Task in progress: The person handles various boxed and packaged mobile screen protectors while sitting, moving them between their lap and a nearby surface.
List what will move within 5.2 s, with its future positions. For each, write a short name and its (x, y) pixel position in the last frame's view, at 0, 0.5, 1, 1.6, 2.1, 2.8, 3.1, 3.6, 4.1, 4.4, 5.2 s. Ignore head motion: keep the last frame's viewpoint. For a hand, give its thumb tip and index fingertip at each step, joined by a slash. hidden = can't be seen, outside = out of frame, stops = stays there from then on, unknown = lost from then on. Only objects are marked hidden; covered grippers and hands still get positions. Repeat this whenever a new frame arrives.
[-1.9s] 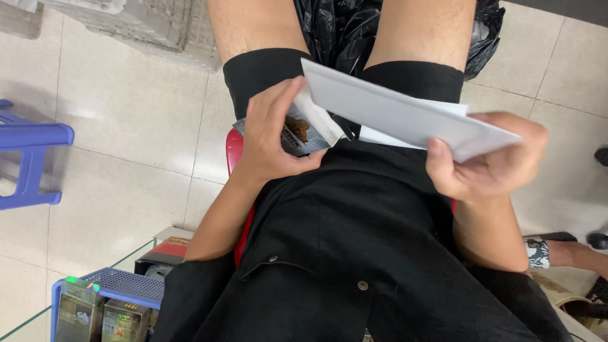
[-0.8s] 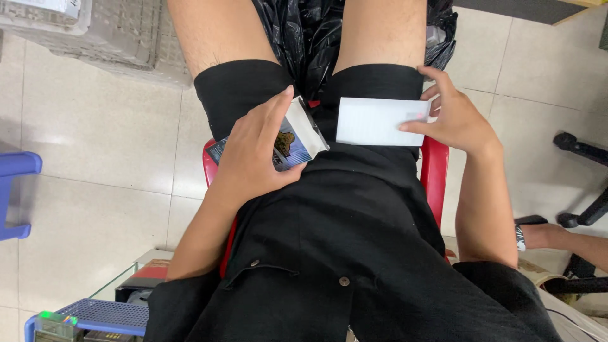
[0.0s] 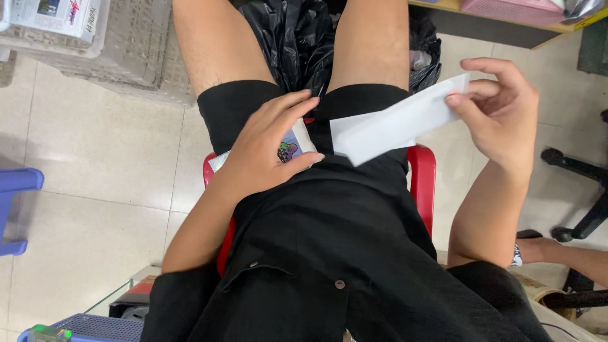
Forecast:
silver screen protector box: (283, 148) (228, 184) stops
white protector sleeve: (401, 121) (380, 168) (361, 175) (356, 158) (342, 149) (245, 68) (259, 75) (335, 106) (332, 137) (326, 117) (328, 127)
clear screen protector with red tab: (404, 119) (383, 160) (366, 165) (381, 148) (365, 175) (296, 102) (307, 111) (357, 144) (359, 144) (380, 119) (467, 76)
left hand: (321, 159)/(315, 99) (385, 202)/(406, 153) (363, 201)/(372, 146) (344, 176)/(347, 136) (348, 163)/(392, 156) (256, 79)/(324, 48) (265, 89)/(320, 67) (329, 120)/(380, 128) (342, 153)/(365, 122) (330, 124)/(331, 112) (327, 118)/(325, 98)
right hand: (452, 95)/(468, 70) (403, 148)/(441, 128) (396, 169)/(392, 159) (439, 141)/(440, 136) (395, 125)/(397, 118) (315, 209)/(290, 176) (323, 208)/(290, 158) (416, 133)/(370, 47) (375, 124)/(388, 77) (413, 109)/(445, 66) (540, 85)/outside

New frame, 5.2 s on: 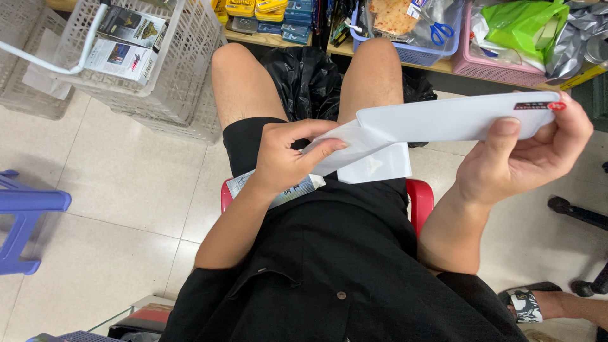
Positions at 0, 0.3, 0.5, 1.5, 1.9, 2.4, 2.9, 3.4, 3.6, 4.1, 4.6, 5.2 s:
silver screen protector box: (283, 191) (283, 191) (283, 191) (283, 191) (283, 191) (283, 191) (283, 191) (283, 191) (283, 191) (283, 191) (292, 180) (297, 178)
white protector sleeve: (342, 150) (343, 159) (346, 154) (334, 151) (348, 153) (366, 166) (376, 189) (368, 196) (370, 199) (352, 168) (351, 156) (376, 198)
clear screen protector with red tab: (456, 117) (422, 121) (412, 125) (339, 151) (348, 153) (366, 166) (376, 189) (368, 196) (370, 199) (352, 170) (355, 156) (378, 199)
left hand: (342, 145)/(340, 129) (345, 146)/(346, 132) (348, 149)/(350, 137) (340, 142)/(340, 131) (342, 147)/(340, 131) (353, 159)/(349, 150) (353, 192)/(339, 177) (346, 200)/(337, 176) (346, 198)/(323, 179) (342, 155)/(340, 129) (308, 201)/(305, 158) (324, 204)/(307, 174)
right hand: (513, 124)/(566, 102) (464, 110)/(511, 98) (449, 107)/(488, 101) (355, 167)/(356, 145) (370, 145)/(379, 131) (370, 146)/(378, 128) (357, 160)/(359, 138) (357, 165)/(358, 141) (348, 179)/(344, 154) (360, 166)/(359, 139) (374, 158)/(388, 150) (395, 204)/(421, 190)

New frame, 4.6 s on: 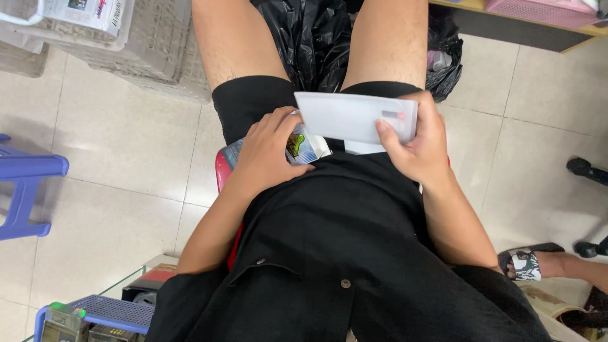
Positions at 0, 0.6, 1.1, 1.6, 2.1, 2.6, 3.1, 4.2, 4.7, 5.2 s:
silver screen protector box: (290, 147) (293, 148) (303, 155) (303, 158) (285, 143) (248, 166) stops
white protector sleeve: (356, 118) (384, 170) (372, 173) hidden hidden hidden hidden hidden hidden hidden
clear screen protector with red tab: (361, 118) (387, 171) (375, 173) hidden hidden hidden hidden hidden hidden hidden
white protector sleeve: (364, 147) (364, 147) (364, 147) (364, 147) (388, 123) (361, 147) (351, 140) (329, 108) (358, 103) hidden
black Super Glass screen protector: hidden (387, 123) (387, 123) (387, 123) (388, 123) (366, 147) (355, 141) (526, 122) (379, 137) (319, 87)
left hand: (308, 169)/(303, 121) (325, 175)/(304, 144) (331, 185)/(324, 140) (323, 195)/(307, 127) (316, 164)/(299, 102) (357, 192)/(401, 129) (358, 178)/(382, 143) (343, 113)/(368, 90) (351, 134)/(408, 117) (279, 71)/(345, 51)
right hand: (382, 119)/(400, 109) (406, 176)/(438, 161) (392, 212)/(400, 147) (405, 207)/(411, 145) (416, 120)/(428, 90) (392, 138)/(412, 120) (381, 142)/(403, 121) outside/(585, 87) (420, 77)/(421, 70) (324, 195)/(298, 170)

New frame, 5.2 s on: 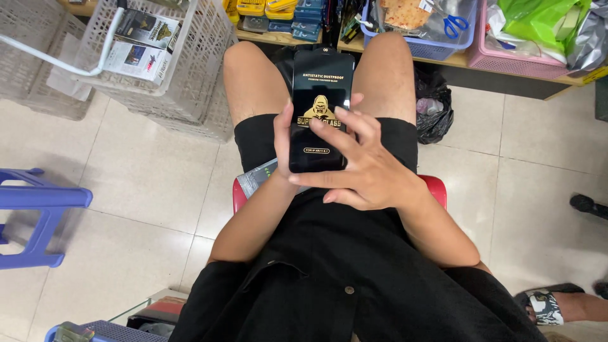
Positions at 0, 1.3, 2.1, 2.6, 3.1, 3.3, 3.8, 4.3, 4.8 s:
white protector sleeve: hidden (347, 116) (348, 151) (353, 154) (350, 166) (350, 168) (326, 150) (323, 132) (355, 112)
black Super Glass screen protector: (320, 114) (369, 151) (480, 113) (481, 111) (441, 109) (436, 111) (404, 118) (359, 113) (355, 112)
left hand: (287, 102)/(341, 88) (341, 131)/(379, 150) (350, 140)/(352, 127) (353, 147)/(351, 135) (354, 159)/(356, 147) (353, 160)/(354, 148) (334, 141)/(337, 133) (326, 115)/(326, 103) (337, 135)/(317, 99)
right hand: (322, 202)/(301, 181) (441, 97)/(400, 36) (500, 115)/(559, 79) (524, 119)/(601, 93) (479, 96)/(530, 52) (471, 99)/(515, 57) (420, 112)/(445, 82) (365, 134)/(379, 90) (395, 101)/(408, 76)

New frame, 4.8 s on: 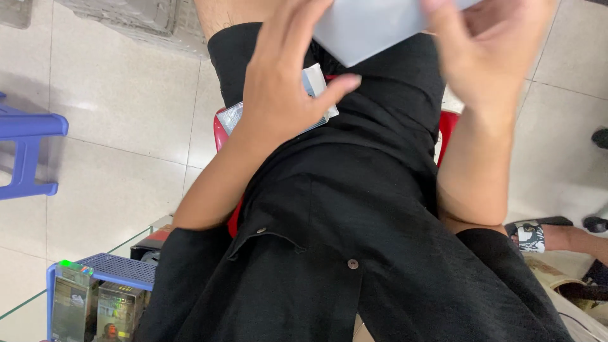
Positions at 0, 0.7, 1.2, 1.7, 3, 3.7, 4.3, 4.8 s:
silver screen protector box: (280, 106) (239, 142) (241, 112) (297, 118) (309, 124) (307, 123) (300, 109) (308, 121)
white protector sleeve: (380, 27) (480, 18) (494, 9) (391, 104) (381, 150) hidden hidden hidden
black Super Glass screen protector: (380, 27) (480, 18) (494, 9) (391, 104) (381, 150) hidden hidden hidden
left hand: (352, 63)/(325, 5) (239, 194)/(270, 97) (190, 164)/(233, 32) (316, 138)/(302, 97) (338, 150)/(315, 115) (331, 151)/(304, 96) (326, 131)/(299, 82) (334, 146)/(311, 108)
right hand: (442, 8)/outside (535, 18)/outside (543, 14)/outside (427, 111)/(497, 76) (399, 164)/(452, 153) (337, 186)/(329, 162) (331, 159)/(330, 126) (338, 138)/(322, 117)

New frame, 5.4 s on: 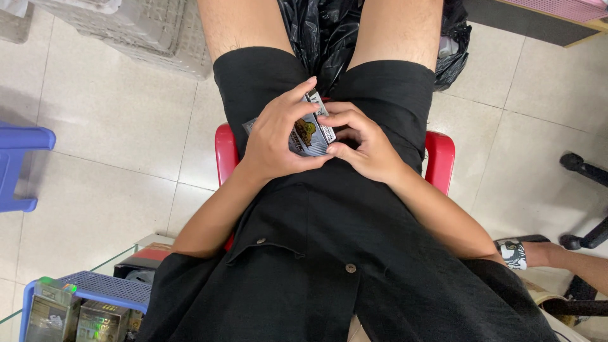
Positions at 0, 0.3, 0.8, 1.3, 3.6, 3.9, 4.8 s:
silver screen protector box: (306, 128) (304, 125) (346, 74) outside hidden hidden hidden
left hand: (332, 148)/(313, 105) (326, 154)/(308, 89) (338, 112)/(382, 4) outside unknown
right hand: (327, 150)/(321, 121) (353, 132)/(338, 100) (380, 82)/(369, 66) outside outside outside (264, 36)/outside

